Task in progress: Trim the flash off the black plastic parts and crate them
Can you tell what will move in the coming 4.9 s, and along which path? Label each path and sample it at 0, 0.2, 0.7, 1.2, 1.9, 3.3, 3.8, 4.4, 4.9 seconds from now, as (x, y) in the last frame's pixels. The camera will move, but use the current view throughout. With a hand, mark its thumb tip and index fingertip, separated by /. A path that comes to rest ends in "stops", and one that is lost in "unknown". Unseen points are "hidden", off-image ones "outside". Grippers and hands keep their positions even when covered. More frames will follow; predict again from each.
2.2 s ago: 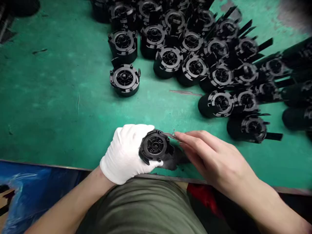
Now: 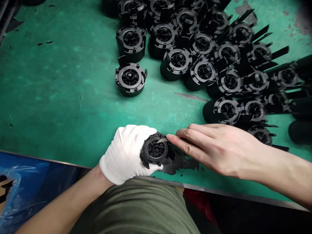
round black plastic part: (156, 149) (155, 149) (155, 149) (156, 148) (157, 146) (153, 140) (153, 141) (148, 139) (149, 138)
metal trimming knife: (167, 138) (166, 138) (165, 139) (172, 135) (196, 138) (166, 131) (166, 131) (166, 135) (163, 130)
left hand: (165, 160)/(155, 139) (166, 159)/(155, 141) (162, 161)/(155, 139) (158, 160)/(156, 131) (171, 181)/(146, 128) (159, 153)/(149, 121) (158, 153)/(150, 122) (156, 166)/(142, 117) (151, 149)/(149, 124)
right hand: (191, 143)/(171, 136) (190, 142)/(169, 136) (189, 136)/(167, 136) (188, 138)/(173, 131) (199, 147)/(195, 134) (185, 134)/(169, 124) (186, 132)/(168, 126) (182, 142)/(170, 131) (184, 141)/(166, 128)

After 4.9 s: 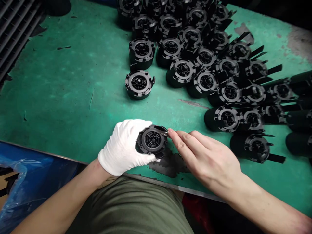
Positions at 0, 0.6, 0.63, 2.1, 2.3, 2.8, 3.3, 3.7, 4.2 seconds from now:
round black plastic part: (153, 140) (153, 140) (153, 140) (152, 132) (153, 132) (156, 134) stops
metal trimming knife: (167, 133) (166, 133) (166, 134) (169, 127) (170, 127) (177, 130) (177, 125) (167, 124) (166, 124)
left hand: (154, 151)/(154, 126) (155, 152)/(152, 125) (155, 151)/(152, 125) (160, 149)/(150, 112) (160, 150)/(152, 113) (160, 152)/(157, 116) stops
right hand: (187, 144)/(170, 131) (186, 138)/(171, 130) (186, 138)/(171, 130) (186, 128)/(174, 122) (189, 126)/(174, 123) (195, 127)/(181, 125) (192, 128)/(182, 122) (183, 125)/(170, 120) (183, 123)/(169, 120)

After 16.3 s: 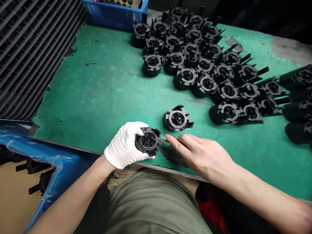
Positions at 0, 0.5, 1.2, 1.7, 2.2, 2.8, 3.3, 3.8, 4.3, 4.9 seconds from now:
metal trimming knife: (165, 140) (165, 141) (167, 141) (165, 139) (163, 136) (165, 137) (167, 136) (162, 142) (165, 139) (171, 137)
left hand: (154, 155)/(145, 133) (156, 157)/(149, 134) (158, 154)/(144, 121) (157, 151)/(149, 123) (158, 151)/(149, 123) (157, 150)/(149, 123) (157, 150)/(149, 123) (157, 148)/(151, 124) (157, 148)/(149, 122) (156, 150)/(150, 118)
right hand: (185, 146)/(168, 135) (188, 149)/(170, 138) (179, 146)/(170, 135) (179, 143)/(169, 137) (178, 141)/(168, 134) (179, 142)/(169, 134) (180, 141)/(171, 133) (165, 148)/(159, 135) (180, 146)/(168, 133) (179, 142)/(170, 132)

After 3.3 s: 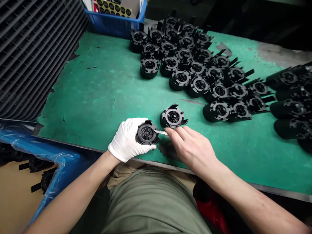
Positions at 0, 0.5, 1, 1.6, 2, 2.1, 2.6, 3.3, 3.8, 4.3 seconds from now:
metal trimming knife: (163, 133) (159, 138) (162, 135) (167, 133) (169, 132) (167, 130) (166, 130) (164, 134) (155, 130) (154, 130)
left hand: (155, 146)/(147, 121) (155, 144)/(149, 122) (154, 144)/(147, 120) (154, 146)/(147, 117) (154, 147)/(146, 117) (151, 144)/(148, 116) (155, 146)/(151, 121) (157, 148)/(151, 124) (154, 142)/(146, 114) (154, 141)/(147, 115)
right hand: (175, 137)/(167, 130) (162, 143)/(156, 132) (176, 141)/(164, 130) (175, 138)/(167, 129) (173, 140)/(169, 130) (173, 137)/(169, 128) (171, 135)/(171, 132) (168, 136)/(165, 135) (165, 134)/(159, 131) (164, 135)/(157, 131)

